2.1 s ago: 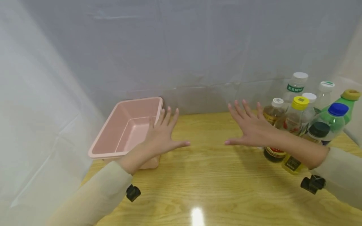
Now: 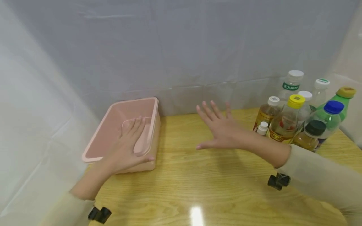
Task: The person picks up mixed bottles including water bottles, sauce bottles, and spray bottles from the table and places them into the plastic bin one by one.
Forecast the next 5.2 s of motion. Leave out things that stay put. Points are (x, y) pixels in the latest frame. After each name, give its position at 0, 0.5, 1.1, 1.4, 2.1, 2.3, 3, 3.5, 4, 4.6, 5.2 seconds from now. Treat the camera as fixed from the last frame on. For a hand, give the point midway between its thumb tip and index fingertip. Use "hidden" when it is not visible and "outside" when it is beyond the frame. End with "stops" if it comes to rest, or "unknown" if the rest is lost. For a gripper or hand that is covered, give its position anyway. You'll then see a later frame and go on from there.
left hand: (146, 137) (136, 141) (128, 145) (123, 148) (113, 152) (110, 153) (103, 157) (96, 158) (97, 156) stops
right hand: (191, 126) (182, 129) (170, 136) (165, 139) (151, 145) (148, 147) (133, 155) (133, 156) (135, 153) (137, 152) (139, 153)

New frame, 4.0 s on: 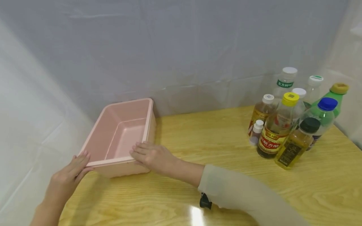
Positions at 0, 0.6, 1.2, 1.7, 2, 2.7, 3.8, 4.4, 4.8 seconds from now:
pink plastic bin: (120, 136) (121, 137) (123, 137) (127, 138) (129, 138) (135, 139) (140, 140) (146, 139) (151, 139)
left hand: (90, 161) (91, 160) (92, 161) (97, 162) (99, 162) (105, 164) (112, 165) (119, 165) (123, 165)
right hand: (130, 157) (132, 156) (133, 156) (138, 157) (141, 158) (147, 159) (156, 160) (163, 159) (168, 159)

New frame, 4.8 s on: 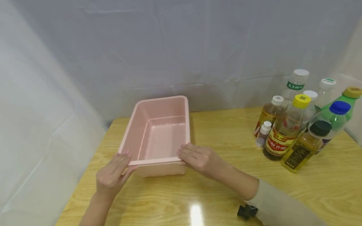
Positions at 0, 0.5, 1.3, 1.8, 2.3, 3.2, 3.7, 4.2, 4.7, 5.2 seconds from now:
pink plastic bin: (159, 135) (163, 135) (170, 135) (175, 135) (181, 136) (190, 137) (196, 137) (203, 137) (206, 138) (214, 141)
left hand: (131, 158) (135, 159) (142, 159) (147, 160) (154, 161) (163, 162) (169, 163) (177, 165) (182, 167) (188, 171)
right hand: (175, 155) (180, 157) (187, 157) (193, 158) (201, 160) (212, 163) (219, 163) (228, 164) (233, 166) (242, 170)

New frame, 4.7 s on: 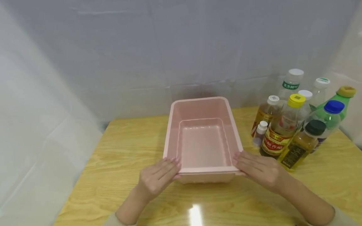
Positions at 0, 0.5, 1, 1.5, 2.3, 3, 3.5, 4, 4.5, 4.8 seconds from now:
pink plastic bin: (203, 139) (210, 142) (216, 143) (219, 144) stops
left hand: (178, 168) (185, 172) (192, 177) stops
right hand: (229, 166) (238, 170) (248, 172) (249, 177) (276, 160) (305, 129) (307, 127) (300, 127) stops

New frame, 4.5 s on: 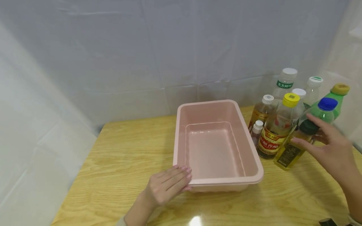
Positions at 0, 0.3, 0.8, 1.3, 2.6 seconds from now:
small yellow oil bottle with dark green cap: (295, 146) (295, 147) (295, 150) (295, 156) hidden

